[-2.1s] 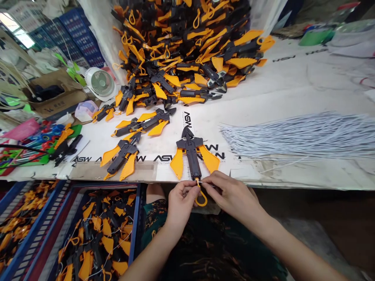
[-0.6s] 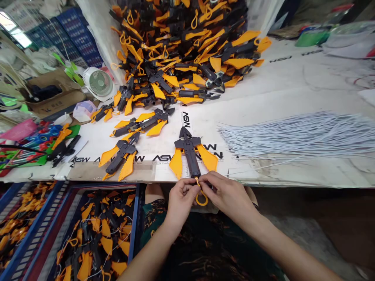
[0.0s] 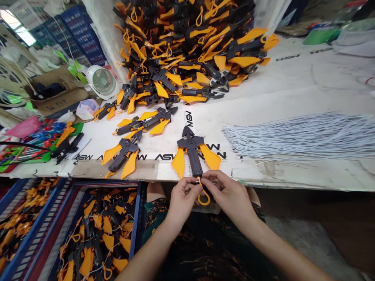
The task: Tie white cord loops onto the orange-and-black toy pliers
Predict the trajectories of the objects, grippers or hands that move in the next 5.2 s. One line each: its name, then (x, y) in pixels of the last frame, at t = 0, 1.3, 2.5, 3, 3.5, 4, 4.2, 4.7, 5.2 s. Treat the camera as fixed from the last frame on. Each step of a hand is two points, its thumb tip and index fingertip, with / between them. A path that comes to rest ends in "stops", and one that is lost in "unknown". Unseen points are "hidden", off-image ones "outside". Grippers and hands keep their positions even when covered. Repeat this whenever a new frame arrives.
white cord: (199, 181) (187, 174) (165, 181) (171, 184) (176, 185) (180, 184) (181, 184) (181, 189) (183, 184)
left hand: (202, 183)/(198, 182) (176, 182)/(175, 183) (152, 181)/(154, 191) (166, 187)/(170, 189) (174, 188)/(177, 188) (178, 188)/(182, 188) (177, 189)/(184, 188) (181, 187)/(179, 192) (181, 185)/(182, 184)
right hand: (203, 179)/(202, 177) (190, 171)/(191, 176) (186, 176)/(181, 165) (174, 187)/(172, 186) (174, 187)/(177, 188) (179, 186)/(178, 188) (181, 186)/(180, 188) (185, 188)/(180, 192) (183, 185)/(186, 189)

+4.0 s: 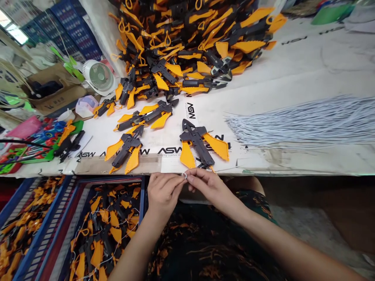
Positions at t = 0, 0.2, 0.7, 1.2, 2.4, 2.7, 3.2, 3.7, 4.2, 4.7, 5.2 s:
orange-and-black toy pliers: (197, 143) (197, 143) (197, 143) (197, 143) (197, 143) (197, 143) (197, 143) (197, 143) (188, 143) (190, 141) (189, 140)
white cord: (185, 176) (186, 175) (186, 180) (188, 175) (184, 180) (184, 180) (186, 181) (203, 171) (232, 171) (203, 167) (208, 185)
left hand: (183, 180)/(187, 179) (182, 181)/(189, 179) (186, 178)/(184, 183) (186, 176)/(187, 176) (179, 181)/(181, 182) (178, 176)/(179, 181) (180, 181)/(183, 181) (192, 189)/(189, 165) (205, 179)/(208, 164) (208, 160)/(209, 161) (204, 155)/(202, 162)
right hand: (185, 177)/(183, 180) (186, 177)/(185, 179) (190, 179)/(186, 183) (188, 176)/(191, 181) (185, 180)/(189, 185) (189, 179)/(190, 184) (190, 179)/(190, 184) (226, 171)/(215, 163) (254, 170)/(245, 167) (195, 197)/(188, 194) (220, 199)/(210, 187)

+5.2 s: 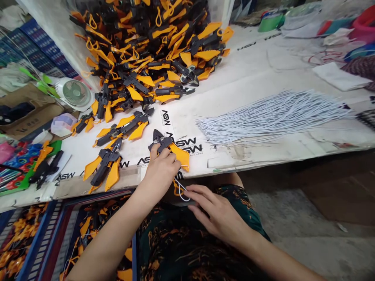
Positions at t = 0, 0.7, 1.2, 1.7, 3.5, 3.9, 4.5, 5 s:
white cord: (182, 192) (184, 182) (184, 182) (185, 180) (201, 159) (176, 181) (174, 184) (178, 184)
left hand: (177, 163)/(176, 169) (182, 164)/(179, 167) (182, 163)/(181, 167) (182, 163)/(182, 168) (182, 168)/(188, 161) (173, 184)/(176, 190) (171, 190)/(176, 187) (175, 184)/(174, 189)
right hand: (193, 205)/(183, 194) (202, 191)/(192, 182) (202, 186)/(194, 178) (203, 167)/(196, 164) (228, 146)/(226, 150) (179, 184)/(177, 185) (172, 189)/(173, 188) (178, 185)/(178, 187)

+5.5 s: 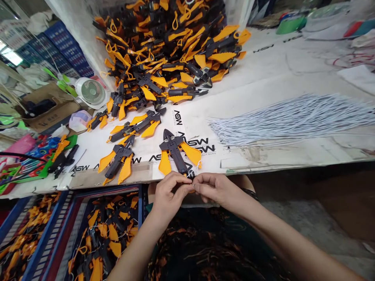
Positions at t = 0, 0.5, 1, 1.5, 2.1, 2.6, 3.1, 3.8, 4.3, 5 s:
orange-and-black toy pliers: (175, 151) (175, 151) (175, 151) (175, 151) (174, 151) (155, 167) (87, 257) hidden hidden hidden
orange-and-black toy pliers: (120, 157) (120, 157) (120, 157) (120, 157) (120, 157) (120, 157) (120, 157) (149, 157) (180, 155) (184, 150)
white cord: (192, 180) (189, 190) (183, 190) (184, 185) (183, 190) (170, 214) hidden hidden hidden hidden
white cord: hidden hidden hidden hidden hidden (245, 150) (237, 158) (221, 168) (198, 178) (193, 178)
left hand: (192, 185)/(192, 186) (186, 189)/(188, 192) (177, 191)/(181, 193) (180, 192)/(183, 184) (177, 176)/(179, 172) (156, 189)/(149, 174) (92, 248)/(84, 252) (151, 172)/(146, 163) (182, 185)/(174, 177) (186, 183)/(184, 183)
right hand: (190, 186)/(195, 191) (190, 190)/(191, 195) (180, 191)/(184, 193) (186, 187)/(188, 193) (214, 173)/(206, 170) (235, 155)/(237, 157) (236, 159)/(239, 159) (211, 174)/(211, 174) (195, 177)/(191, 179) (197, 182)/(193, 183)

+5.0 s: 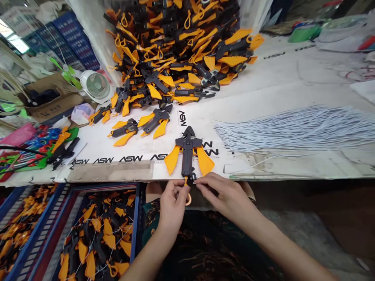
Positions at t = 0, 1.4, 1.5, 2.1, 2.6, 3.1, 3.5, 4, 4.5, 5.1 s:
white cord: (196, 180) (199, 184) (200, 184) (197, 184) (196, 183) (175, 184) (180, 176) (177, 177) (174, 181) (160, 189)
left hand: (188, 184)/(185, 185) (200, 190)/(196, 190) (200, 190)/(196, 190) (200, 190)/(197, 190) (193, 181)/(195, 186) (153, 185)/(159, 190) (165, 183)/(169, 186) (174, 183)/(172, 180) (170, 180)/(173, 182) (153, 191)/(154, 199)
right hand: (200, 184)/(195, 186) (201, 184)/(200, 188) (202, 183)/(200, 186) (202, 184)/(198, 187) (202, 181)/(197, 181) (184, 184)/(176, 177) (181, 174)/(180, 178) (180, 175)/(182, 178) (178, 180)/(172, 169) (163, 191)/(157, 191)

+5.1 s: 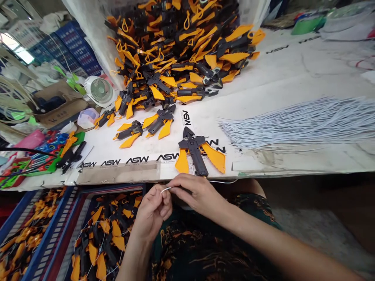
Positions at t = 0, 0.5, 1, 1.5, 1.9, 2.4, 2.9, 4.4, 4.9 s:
white cord: (170, 188) (176, 185) (181, 185) (183, 187) (184, 189) (185, 191) (181, 192) (188, 189) (211, 180)
left hand: (163, 190)/(165, 199) (171, 190)/(178, 187) (174, 183)/(176, 190) (179, 182)/(179, 194) (181, 189)/(184, 190) (179, 191)/(181, 196) (176, 194)/(182, 191) (166, 202)/(171, 206) (206, 194)/(203, 177)
right hand: (173, 190)/(167, 190) (174, 185)/(179, 192) (181, 184)/(182, 190) (186, 185)/(185, 192) (181, 191)/(184, 195) (185, 194)/(187, 195) (177, 193)/(184, 199) (185, 196)/(184, 200) (232, 184)/(223, 178)

